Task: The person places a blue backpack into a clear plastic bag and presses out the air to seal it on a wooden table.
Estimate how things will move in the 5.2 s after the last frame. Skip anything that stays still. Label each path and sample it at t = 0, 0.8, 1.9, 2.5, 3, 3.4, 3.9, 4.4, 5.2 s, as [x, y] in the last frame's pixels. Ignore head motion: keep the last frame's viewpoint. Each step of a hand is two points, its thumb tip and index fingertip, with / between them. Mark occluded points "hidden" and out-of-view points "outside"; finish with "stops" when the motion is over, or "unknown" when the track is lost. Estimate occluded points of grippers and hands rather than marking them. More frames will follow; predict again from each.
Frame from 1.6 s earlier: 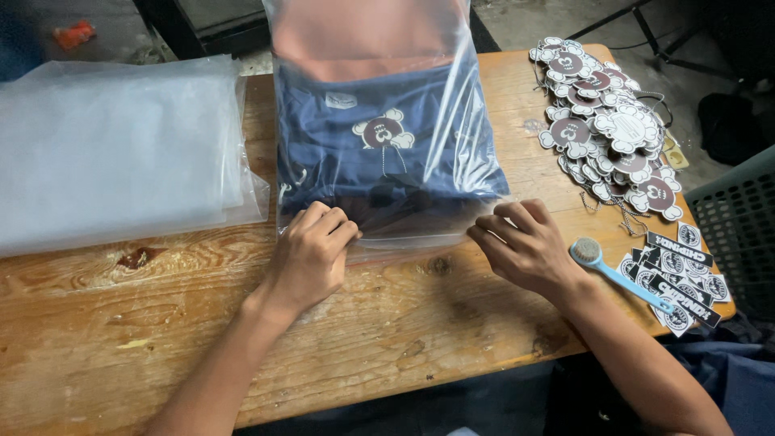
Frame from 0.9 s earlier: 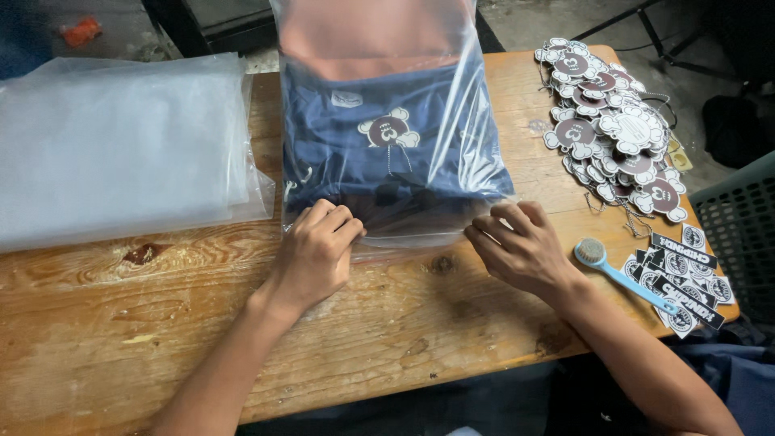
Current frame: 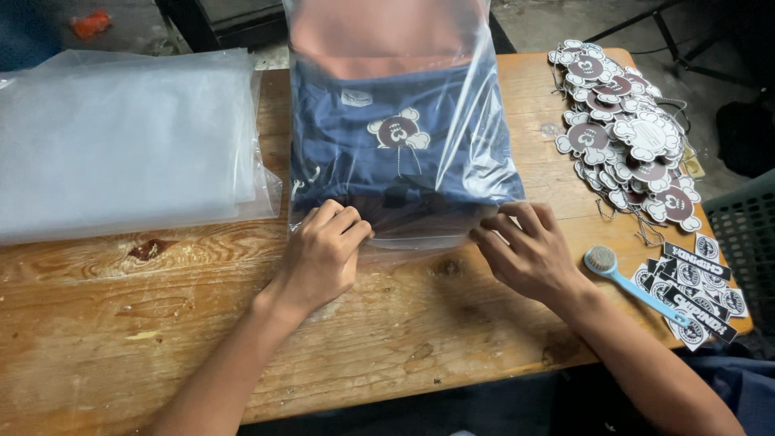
left hand: [353, 239]/[362, 241] [356, 245]/[368, 246] [362, 249]/[373, 255] [363, 249]/[372, 256] [362, 248]/[373, 254] [368, 251]/[377, 257] stops
right hand: [480, 229]/[474, 232] [474, 239]/[470, 232] [479, 237]/[470, 236] [474, 237]/[467, 240] [462, 238]/[457, 239] [470, 236]/[464, 238] [454, 245]/[450, 244] [457, 242]/[450, 241] [438, 248]/[437, 251]

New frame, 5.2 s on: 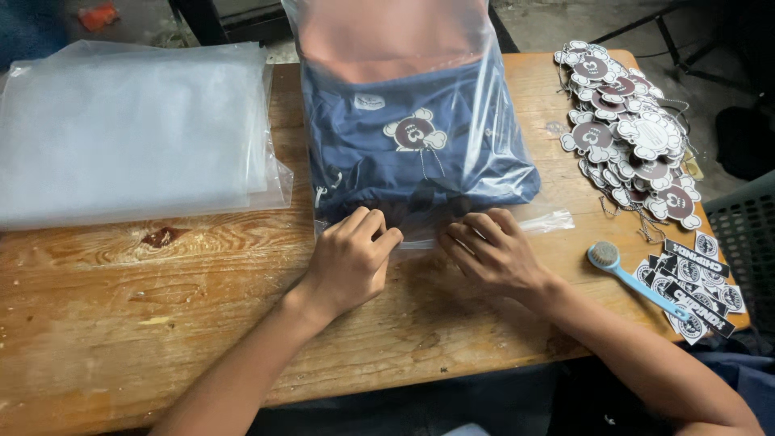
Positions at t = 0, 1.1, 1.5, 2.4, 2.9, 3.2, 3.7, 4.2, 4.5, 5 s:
left hand: [381, 240]/[389, 247] [381, 243]/[387, 248] [383, 242]/[389, 247] [378, 243]/[378, 247] [380, 245]/[376, 250] [381, 245]/[377, 250] [380, 245]/[378, 250] [362, 250]/[368, 252] [363, 249]/[369, 253] [352, 253]/[350, 256]
right hand: [449, 238]/[447, 242] [425, 241]/[423, 244] [419, 248]/[421, 244] [425, 240]/[425, 241] [413, 239]/[416, 242] [412, 243]/[414, 240] [397, 246]/[405, 245] [394, 243]/[398, 244] [386, 244]/[388, 246] [384, 246]/[389, 249]

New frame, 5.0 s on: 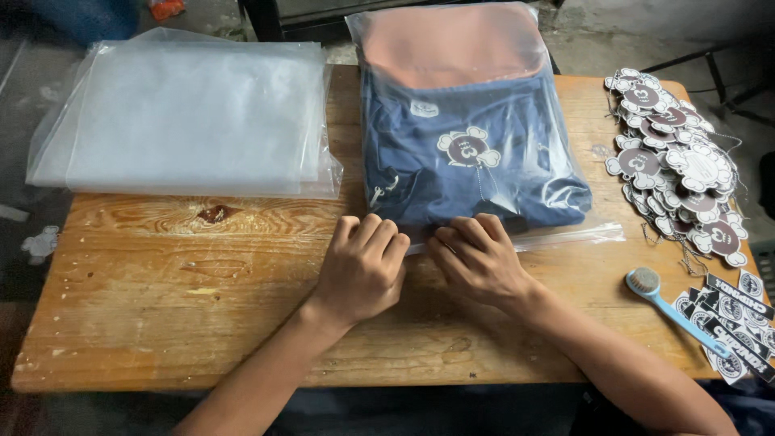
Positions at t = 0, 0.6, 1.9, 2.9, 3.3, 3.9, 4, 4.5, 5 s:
left hand: [399, 248]/[397, 252] [378, 253]/[376, 254] [361, 257]/[369, 245] [402, 231]/[402, 227] [390, 194]/[389, 188] [398, 213]/[397, 188] [395, 203]/[397, 192] [450, 217]/[459, 160] [451, 236]/[454, 156]
right hand: [433, 245]/[435, 249] [424, 246]/[426, 248] [425, 247]/[422, 252] [521, 231]/[525, 231] [535, 195]/[541, 179] [531, 202]/[541, 182] [533, 198]/[544, 181] [511, 218]/[523, 156] [501, 218]/[519, 152]

